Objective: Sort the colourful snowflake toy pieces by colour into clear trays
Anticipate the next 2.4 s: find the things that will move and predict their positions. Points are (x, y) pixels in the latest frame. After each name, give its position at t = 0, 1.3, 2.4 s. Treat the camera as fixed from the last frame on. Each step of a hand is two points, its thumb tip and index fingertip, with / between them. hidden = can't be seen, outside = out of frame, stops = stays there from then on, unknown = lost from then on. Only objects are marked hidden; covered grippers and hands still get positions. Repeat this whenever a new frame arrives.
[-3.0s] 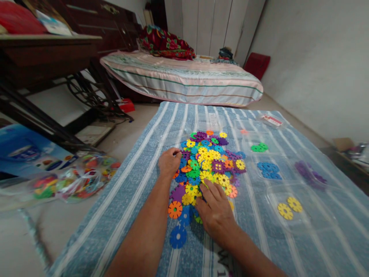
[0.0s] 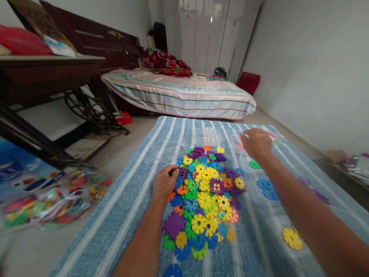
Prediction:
left hand: (177, 170)/(179, 169) (182, 170)/(181, 166) (174, 185)/(176, 180)
right hand: (240, 137)/(240, 140) outside outside

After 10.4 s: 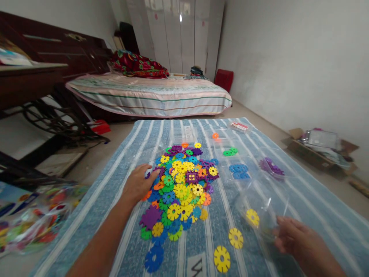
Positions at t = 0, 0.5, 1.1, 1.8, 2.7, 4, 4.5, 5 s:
clear plastic tray: (262, 209) (246, 201) stops
yellow snowflake piece: (236, 238) (236, 238) (237, 242) (247, 211) stops
yellow snowflake piece: (252, 218) (259, 194) stops
yellow snowflake piece: (222, 259) (222, 259) (222, 259) (226, 260) (247, 212) stops
yellow snowflake piece: hidden hidden hidden (201, 191) (201, 192) (249, 196) stops
left hand: (158, 170)/(153, 169) (163, 175)/(159, 172) (164, 176)/(161, 174) (165, 177)/(162, 175) (165, 179)/(161, 176) stops
right hand: (276, 216)/(279, 230) (266, 224)/(263, 234) (240, 240)/(243, 247) (229, 264)/(230, 266) (202, 198)/(204, 191) (211, 217)/(207, 214) (207, 230)/(203, 229) (205, 219)/(202, 223)

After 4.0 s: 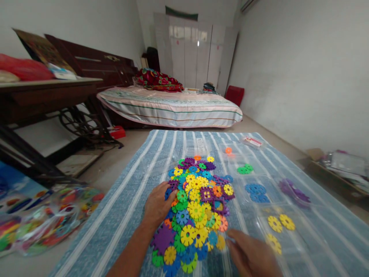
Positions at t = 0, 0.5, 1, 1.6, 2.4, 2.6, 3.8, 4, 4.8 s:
yellow snowflake piece: (228, 189) (228, 189) (228, 189) (228, 188) (224, 192) (223, 192) stops
left hand: (175, 191)/(171, 187) (176, 191)/(173, 186) (176, 191)/(172, 186) (175, 192)/(172, 188) (173, 195)/(171, 190) (174, 195)/(171, 190) (170, 200)/(167, 194) stops
right hand: (231, 244)/(225, 238) (226, 260)/(219, 257) (223, 245)/(219, 250) (225, 192)/(228, 193) (224, 196)/(224, 192) (223, 196)/(224, 193) (221, 197)/(221, 193) stops

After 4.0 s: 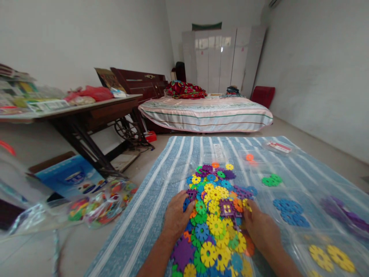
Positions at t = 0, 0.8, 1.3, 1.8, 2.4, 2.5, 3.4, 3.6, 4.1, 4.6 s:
yellow snowflake piece: (247, 205) (247, 203) (246, 202) (247, 203) (248, 204) (247, 203) hidden hidden outside outside
purple square window piece: (227, 209) (227, 209) (227, 209) (227, 209) (227, 209) (227, 209) (227, 209) (227, 209) (228, 208) (311, 193)
right hand: (247, 209)/(247, 203) (248, 207)/(246, 203) (247, 208)/(247, 202) (249, 208)/(248, 204) (250, 208)/(247, 205) (251, 208)/(248, 205) (365, 269)/(360, 256) (299, 267)/(291, 255) (235, 214)/(231, 209) (309, 206)/(310, 205)

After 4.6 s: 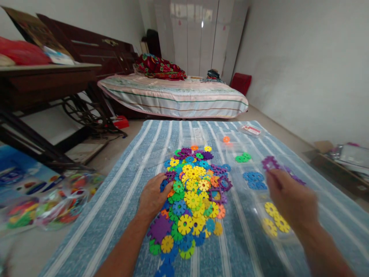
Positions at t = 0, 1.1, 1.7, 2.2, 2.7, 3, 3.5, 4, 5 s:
purple square window piece: (270, 164) (276, 174) hidden hidden hidden hidden hidden hidden hidden
yellow snowflake piece: (197, 224) (197, 224) (197, 224) (198, 224) (231, 206) (273, 211) (277, 218) stops
right hand: (268, 175)/(269, 174) (280, 179)/(280, 180) (225, 204)/(222, 203) (196, 206)/(197, 199) (236, 205)/(234, 205) (282, 210)/(278, 211) (215, 212)/(211, 211) (202, 208)/(199, 203) (208, 207)/(207, 203)

